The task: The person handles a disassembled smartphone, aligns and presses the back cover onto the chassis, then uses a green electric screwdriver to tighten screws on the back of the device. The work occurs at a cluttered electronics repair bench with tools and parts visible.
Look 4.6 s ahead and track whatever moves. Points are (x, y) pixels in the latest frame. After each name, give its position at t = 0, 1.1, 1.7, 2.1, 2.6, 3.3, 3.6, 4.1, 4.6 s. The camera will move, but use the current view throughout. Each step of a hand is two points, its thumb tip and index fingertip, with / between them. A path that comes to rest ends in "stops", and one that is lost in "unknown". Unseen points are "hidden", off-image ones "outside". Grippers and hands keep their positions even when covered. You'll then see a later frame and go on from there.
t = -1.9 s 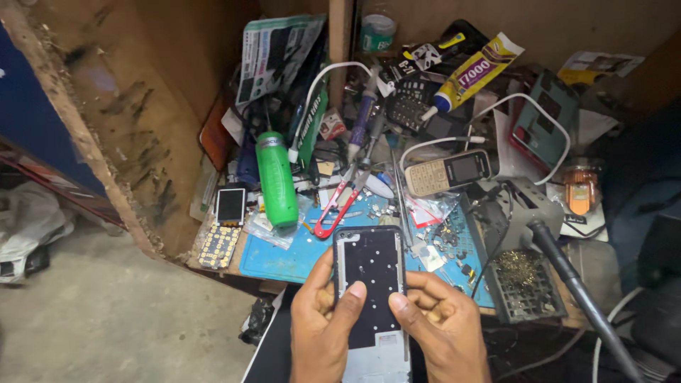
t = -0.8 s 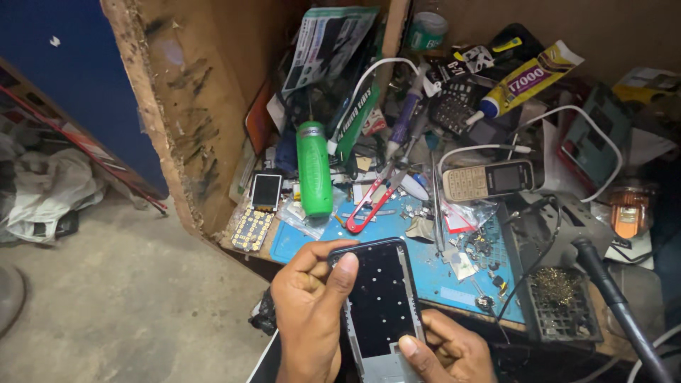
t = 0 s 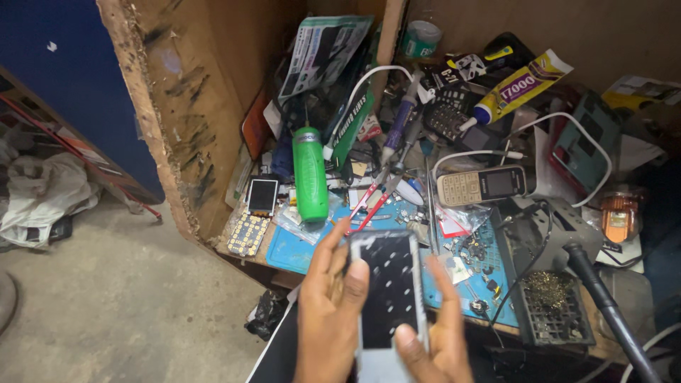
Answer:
teal-backed smartphone without screen: (389, 311) (479, 234) (414, 260) (387, 269) (391, 281) (375, 293) (380, 303) (388, 310) (384, 299)
left hand: (362, 260)/(350, 220) (475, 325)/(450, 346) (405, 291)/(396, 236) (379, 272)/(373, 233) (363, 253)/(363, 229) (368, 247)/(357, 228) (368, 253)/(357, 238) (379, 257)/(365, 247) (376, 258)/(364, 233)
right hand: (404, 326)/(430, 264) (488, 286)/(452, 246) (405, 301)/(456, 238) (425, 303)/(432, 262) (419, 312)/(408, 290) (407, 324)/(409, 306) (410, 328)/(414, 310) (408, 326)/(411, 305) (416, 329)/(418, 309)

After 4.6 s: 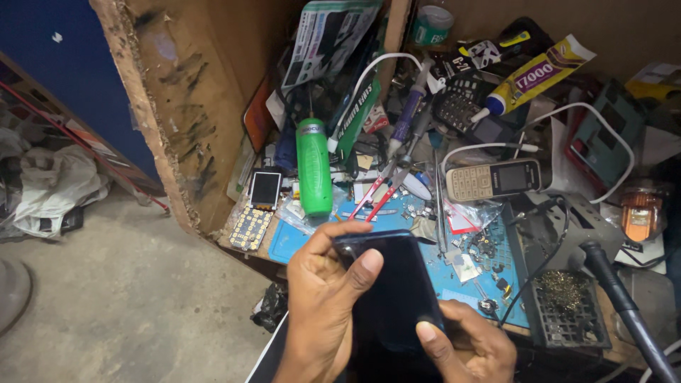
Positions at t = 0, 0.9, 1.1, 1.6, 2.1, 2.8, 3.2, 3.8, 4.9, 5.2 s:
teal-backed smartphone without screen: (389, 298) (398, 303) (401, 305) (434, 290) (454, 279) (447, 300) (449, 305) (438, 298) (414, 282) (410, 270)
left hand: (382, 256)/(370, 230) (388, 259)/(392, 241) (381, 250)/(394, 243) (410, 276)/(411, 260) (421, 291)/(416, 269) (414, 306)/(418, 288) (417, 306)/(416, 289) (414, 299)/(409, 286) (383, 281)/(384, 261) (397, 271)/(375, 250)
right hand: (423, 328)/(425, 308) (418, 325)/(408, 307) (420, 328)/(410, 311) (451, 312)/(437, 290) (448, 313)/(446, 278) (464, 302)/(497, 290) (464, 304)/(498, 296) (488, 290)/(495, 280) (425, 288)/(459, 275) (420, 276)/(454, 260)

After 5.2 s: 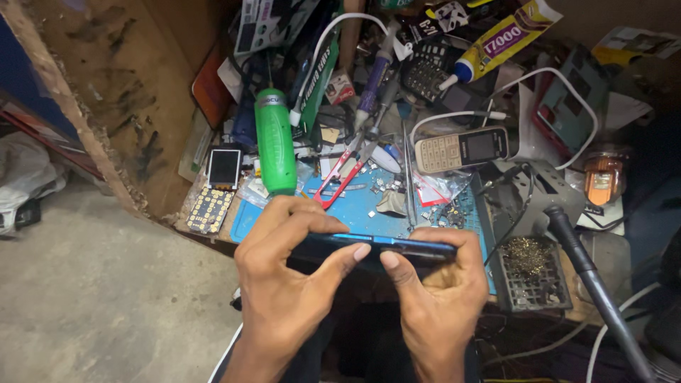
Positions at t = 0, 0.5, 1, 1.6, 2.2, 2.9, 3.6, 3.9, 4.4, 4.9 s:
teal-backed smartphone without screen: (372, 248) (367, 246) (368, 244) (367, 240) (368, 239) (366, 240) (368, 239) (367, 238) (364, 242) (358, 241)
left hand: (358, 249)/(333, 229) (355, 244)/(322, 235) (352, 240)/(322, 234) (353, 240)/(321, 232) (355, 239)/(321, 233) (355, 238)/(320, 230) (357, 240)/(321, 234) (355, 238)/(321, 232) (354, 243)/(311, 216) (321, 241)/(298, 223)
right hand: (385, 253)/(419, 236) (381, 246)/(408, 235) (379, 242)/(410, 235) (395, 239)/(405, 227) (397, 240)/(408, 228) (418, 235)/(411, 224) (425, 230)/(416, 225) (410, 239)/(412, 216) (380, 241)/(411, 232) (378, 240)/(410, 232)

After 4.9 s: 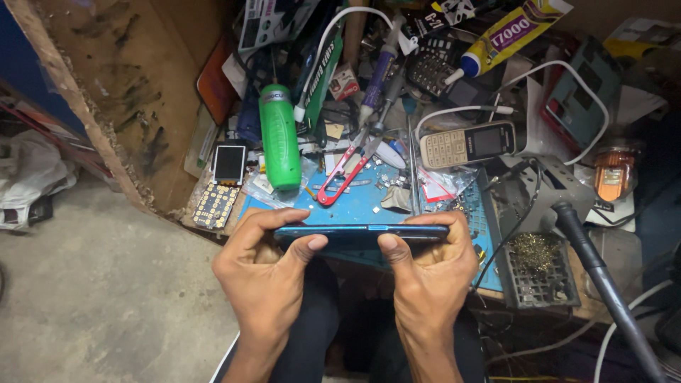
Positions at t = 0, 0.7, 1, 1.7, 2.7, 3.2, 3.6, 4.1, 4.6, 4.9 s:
teal-backed smartphone without screen: (362, 234) (361, 235) (361, 238) (362, 241) (383, 252) (385, 240) (423, 211) (390, 232) (388, 216) (416, 202)
left hand: (325, 234)/(301, 216) (305, 234)/(286, 217) (303, 234)/(287, 224) (299, 243)/(253, 195) (342, 259)/(322, 241) (370, 288)/(358, 283) (419, 315)/(412, 277) (365, 235)/(359, 211) (360, 228)/(348, 189) (381, 263)/(377, 245)
right hand: (382, 233)/(415, 225) (382, 236)/(415, 225) (382, 236)/(415, 226) (382, 238)/(415, 228) (414, 251)/(443, 237) (478, 236)/(426, 217) (457, 243)/(438, 212) (433, 244)/(407, 220) (404, 262)/(393, 248) (419, 253)/(407, 235)

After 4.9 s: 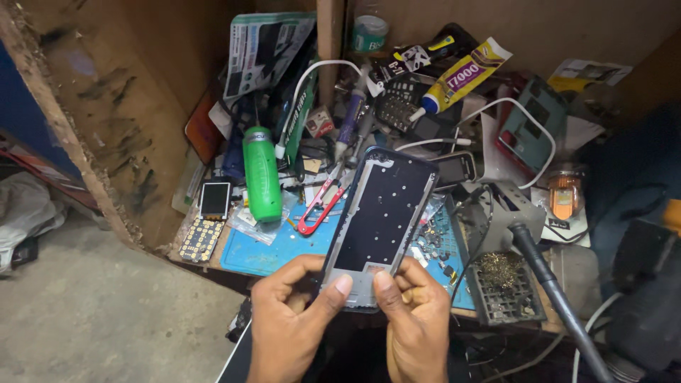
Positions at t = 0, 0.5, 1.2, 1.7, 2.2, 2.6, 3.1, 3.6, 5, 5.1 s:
teal-backed smartphone without screen: (377, 229) (324, 278) (352, 240) (355, 223) (363, 234) (376, 174) (486, 115) (505, 117) (495, 127) (495, 127)
left hand: (347, 286)/(345, 269) (294, 253)/(318, 193) (283, 224)/(288, 204) (285, 228)/(284, 211) (297, 238)/(295, 222) (313, 198)/(303, 194) (427, 118)/(422, 104) (469, 103)/(458, 93) (444, 137)/(441, 125) (419, 182)/(421, 170)
right hand: (381, 275)/(372, 259) (357, 301)/(348, 249) (401, 274)/(361, 266) (402, 275)/(377, 258) (409, 269)/(378, 263) (352, 272)/(356, 245) (346, 274)/(348, 259) (347, 286)/(352, 273) (349, 275)/(350, 264) (353, 280)/(362, 256)

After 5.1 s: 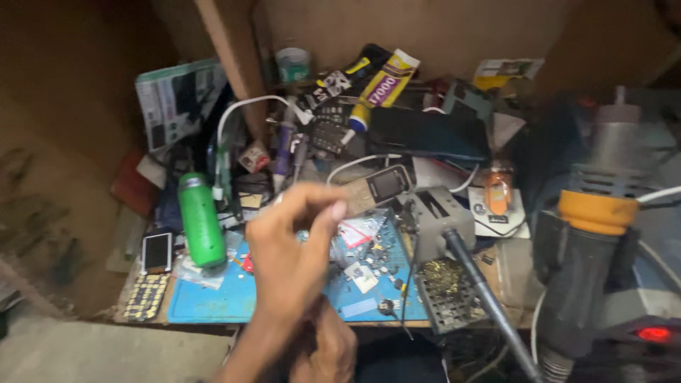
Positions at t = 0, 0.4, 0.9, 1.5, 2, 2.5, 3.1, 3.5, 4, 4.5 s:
royal blue smartphone: hidden hidden hidden hidden hidden hidden hidden (182, 126) (197, 118) (194, 120)
left hand: (337, 211)/(338, 199) (289, 300)/(274, 280) (283, 306)/(281, 288) (258, 284)/(252, 259) (270, 321)/(257, 296) (229, 316)/(228, 302) (238, 314)/(236, 303) (188, 261)/(183, 250) (200, 165)/(188, 142) (191, 153)/(183, 135)
right hand: (300, 315)/(306, 288) (316, 310)/(319, 284) (351, 310)/(340, 274) (328, 310)/(323, 289) (285, 328)/(287, 324) (303, 314)/(307, 308) (304, 293)/(343, 249) (288, 314)/(272, 297) (289, 313)/(274, 306) (285, 313)/(271, 310)

